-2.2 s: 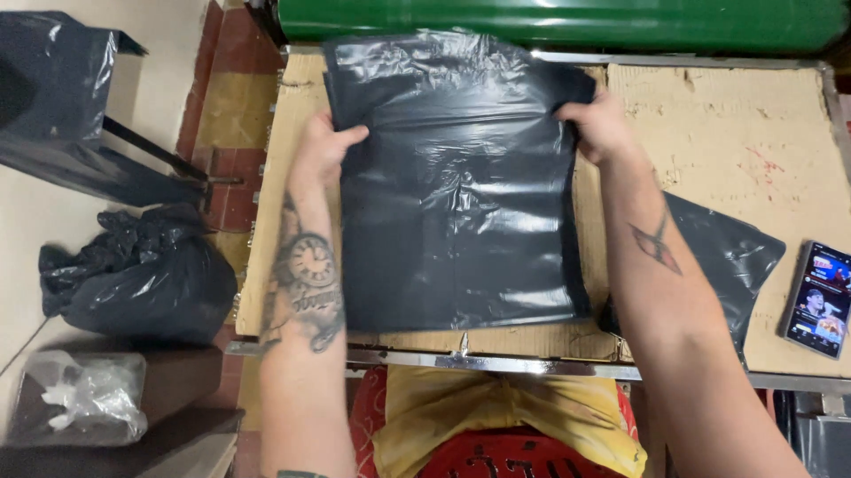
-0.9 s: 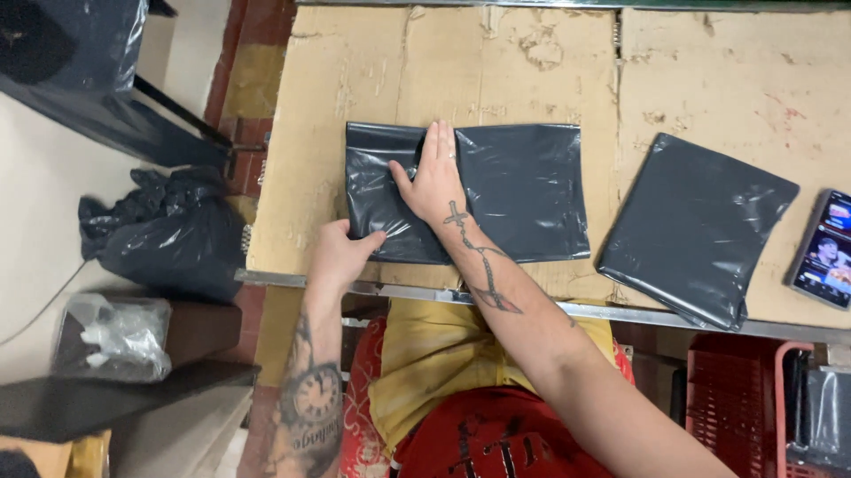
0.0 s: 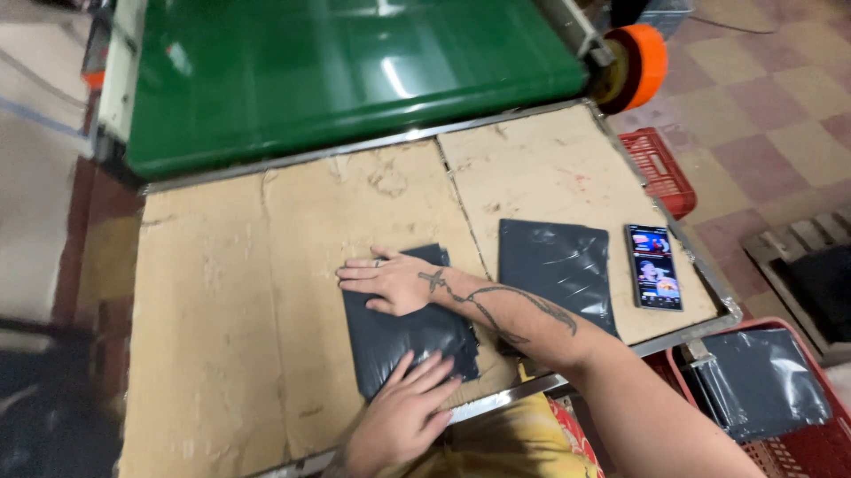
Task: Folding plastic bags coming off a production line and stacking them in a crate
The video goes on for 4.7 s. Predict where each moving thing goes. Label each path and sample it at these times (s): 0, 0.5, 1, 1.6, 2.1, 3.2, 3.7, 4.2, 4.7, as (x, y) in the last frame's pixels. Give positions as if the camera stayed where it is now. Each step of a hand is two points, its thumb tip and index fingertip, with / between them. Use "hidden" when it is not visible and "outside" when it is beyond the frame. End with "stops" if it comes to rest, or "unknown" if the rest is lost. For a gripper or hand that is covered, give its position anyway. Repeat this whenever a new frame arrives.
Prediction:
black plastic bag: (406, 325) (498, 250) (556, 291) (422, 328) (389, 346) (705, 379) outside outside hidden
black plastic bag: (556, 272) (556, 272) (556, 272) (419, 419) (410, 408) (795, 337) outside hidden hidden
left hand: (449, 412)/(460, 382) (454, 317)/(451, 299) (522, 339)/(500, 340) (344, 342)/(328, 312) (409, 370)/(347, 326) (726, 380)/(717, 360) unknown
right hand: (370, 305)/(341, 285) (522, 205)/(515, 186) (562, 250)/(565, 223) (467, 315)/(470, 277) (402, 331)/(387, 281) (741, 416)/(738, 380) outside outside (446, 252)/(455, 225)

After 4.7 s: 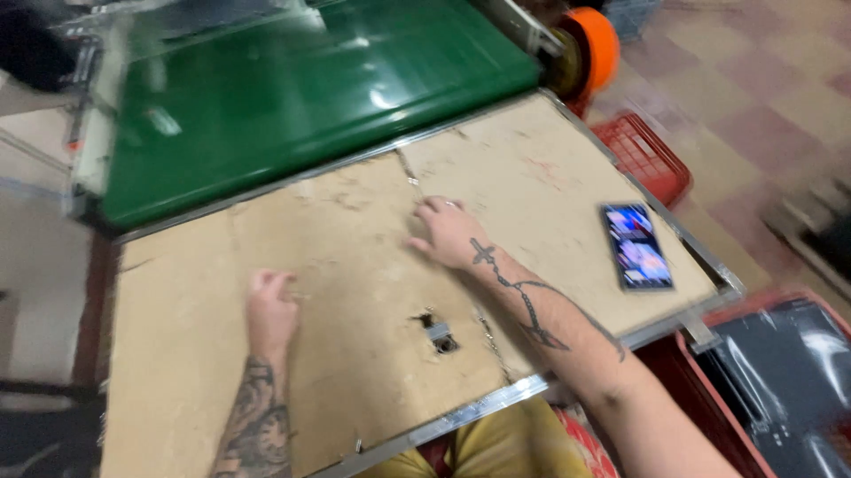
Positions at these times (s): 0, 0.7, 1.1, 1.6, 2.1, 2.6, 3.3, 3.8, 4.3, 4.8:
left hand: (283, 289)/(293, 276) (281, 291)/(289, 281) (282, 295)/(288, 284) (283, 296)/(290, 288) (285, 295)/(290, 287) (279, 292)/(287, 289) (288, 295)/(292, 290) (297, 290)/(284, 262) (259, 287)/(206, 264) (308, 290)/(299, 277)
right hand: (408, 245)/(416, 219) (435, 224)/(426, 214) (438, 229)/(430, 214) (437, 232)/(430, 219) (435, 232)/(431, 218) (434, 233)/(432, 223) (415, 241)/(417, 220) stops

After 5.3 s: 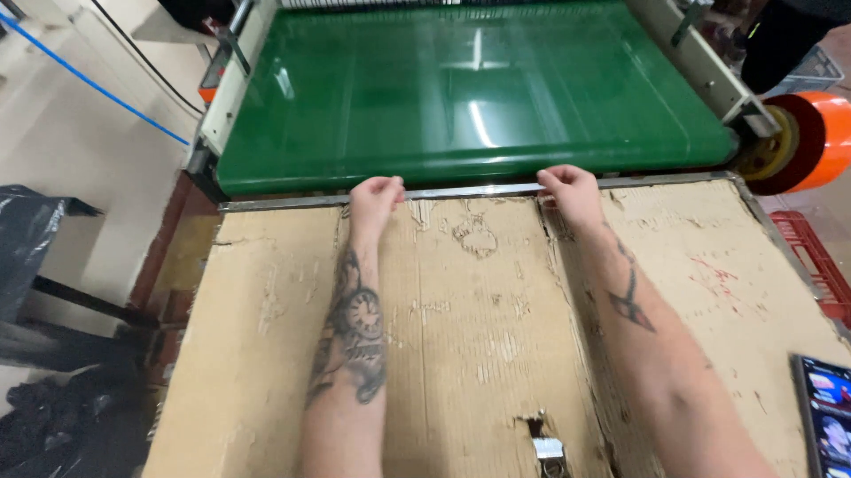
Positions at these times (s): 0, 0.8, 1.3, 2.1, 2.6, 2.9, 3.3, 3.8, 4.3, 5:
black plastic bag: outside outside (752, 243) (676, 451) (640, 358) (657, 445) (638, 436) (656, 444) (726, 475) (683, 455)
black plastic bag: (365, 4) (365, 4) (386, 228) (344, 289) (344, 289) (344, 289) (344, 289) (344, 289) (344, 289) (363, 343)
left hand: (399, 194)/(400, 194) (350, 172)/(369, 186) (391, 369)/(346, 336) (522, 303)/(510, 293) (532, 260)/(519, 241) (490, 377)/(495, 391) (622, 402)/(609, 354) (541, 469)/(488, 434) outside (366, 439)/(370, 431)
right hand: (538, 184)/(541, 186) (593, 160)/(574, 171) (702, 313)/(691, 293) (743, 380)/(749, 332) (718, 295)/(730, 282) (769, 458)/(748, 451) (645, 404)/(652, 359) (540, 362)/(595, 325) (799, 414)/(788, 381) (555, 428)/(509, 402)

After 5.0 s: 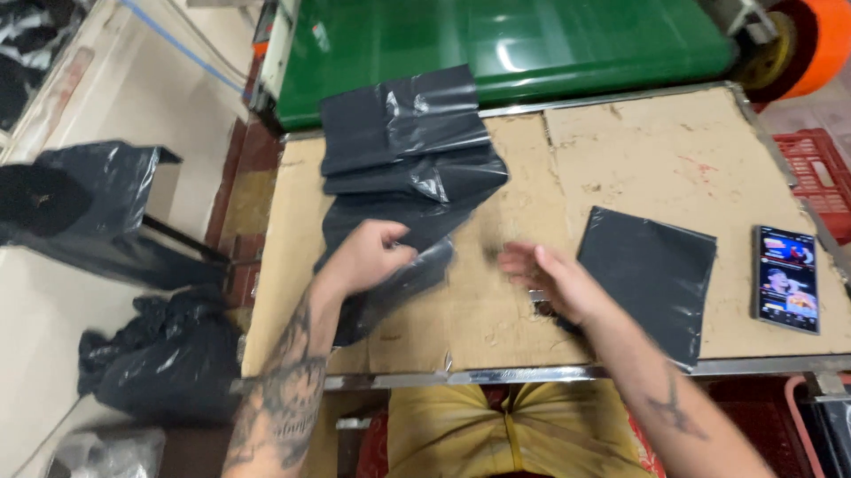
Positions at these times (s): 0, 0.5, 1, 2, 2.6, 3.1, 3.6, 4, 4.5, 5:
black plastic bag: (645, 281) (645, 281) (645, 281) (645, 281) (645, 281) (645, 281) (645, 281) (645, 281) (645, 281) (451, 363)
black plastic bag: (399, 193) (440, 306) (445, 326) (428, 264) (450, 274) (478, 280) (484, 277) (652, 276) (646, 259) (446, 291)
left hand: (403, 255)/(406, 252) (345, 411)/(350, 392) (283, 386)/(307, 371) (345, 273)/(353, 279) (389, 310)/(374, 334) (501, 315)/(512, 293) (430, 317)/(399, 273) (575, 325)/(569, 332) (580, 315)/(554, 292) (382, 298)/(365, 272)
right hand: (537, 247)/(508, 245) (551, 354)/(547, 334) (616, 285)/(597, 270) (527, 253)/(524, 241) (391, 237)/(422, 214) (449, 259)/(431, 242) (495, 236)/(489, 230) (678, 234)/(675, 222) (680, 237)/(678, 227) (504, 270)/(497, 222)

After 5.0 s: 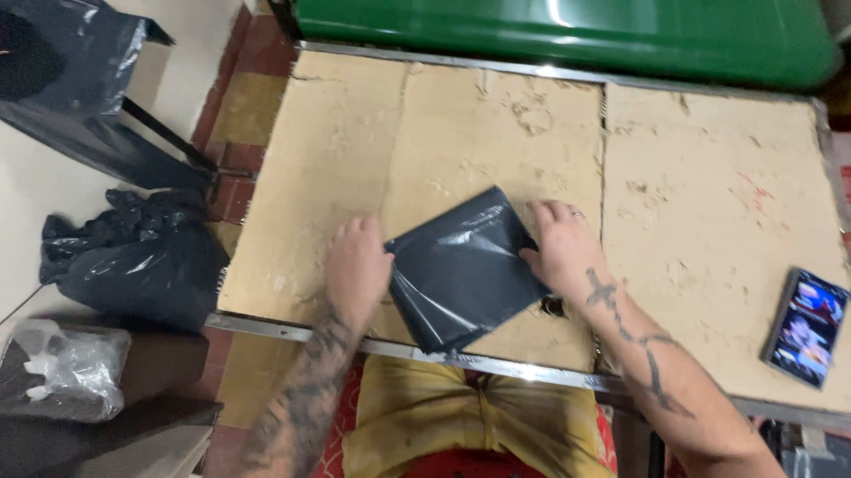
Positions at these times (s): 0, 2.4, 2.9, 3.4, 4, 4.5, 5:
black plastic bag: (449, 343) outside hidden hidden hidden hidden hidden
black plastic bag: (463, 270) outside outside hidden hidden hidden hidden
right hand: (525, 257)/(532, 204) outside outside (607, 192)/(626, 179) stops

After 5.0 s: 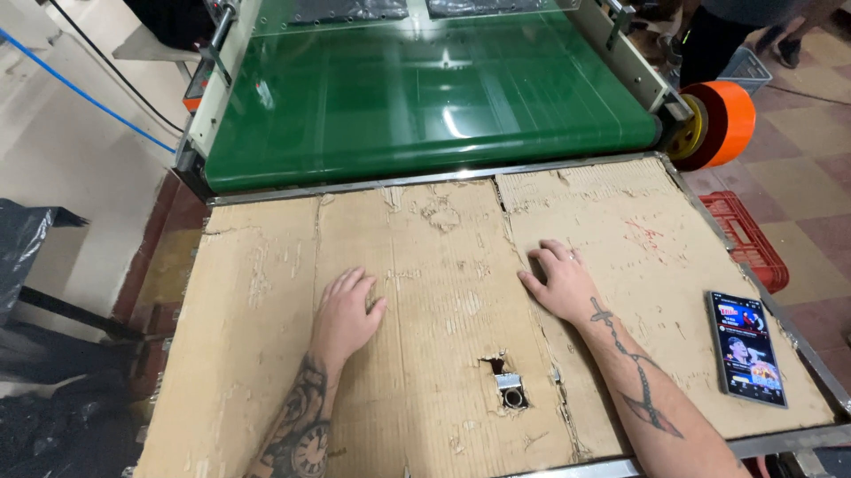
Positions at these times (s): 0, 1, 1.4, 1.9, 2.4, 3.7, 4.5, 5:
black plastic bag: (346, 9) (346, 9) (346, 9) (346, 9) (346, 9) (346, 9) (346, 9) (341, 142)
black plastic bag: (485, 7) (485, 7) (485, 7) (485, 7) (485, 7) (485, 7) (485, 7) (550, 139)
left hand: (385, 299)/(373, 281) (382, 299)/(373, 280) (382, 299)/(373, 280) (382, 298)/(373, 280) (383, 299)/(374, 280) (403, 297)/(367, 258) (317, 160)/(351, 181) (306, 175)/(249, 191)
right hand: (520, 274)/(529, 257) (520, 275)/(528, 257) (518, 275)/(529, 257) (517, 274)/(529, 257) (518, 274)/(529, 257) (502, 278)/(533, 241) (557, 148)/(536, 167) (597, 201)/(601, 195)

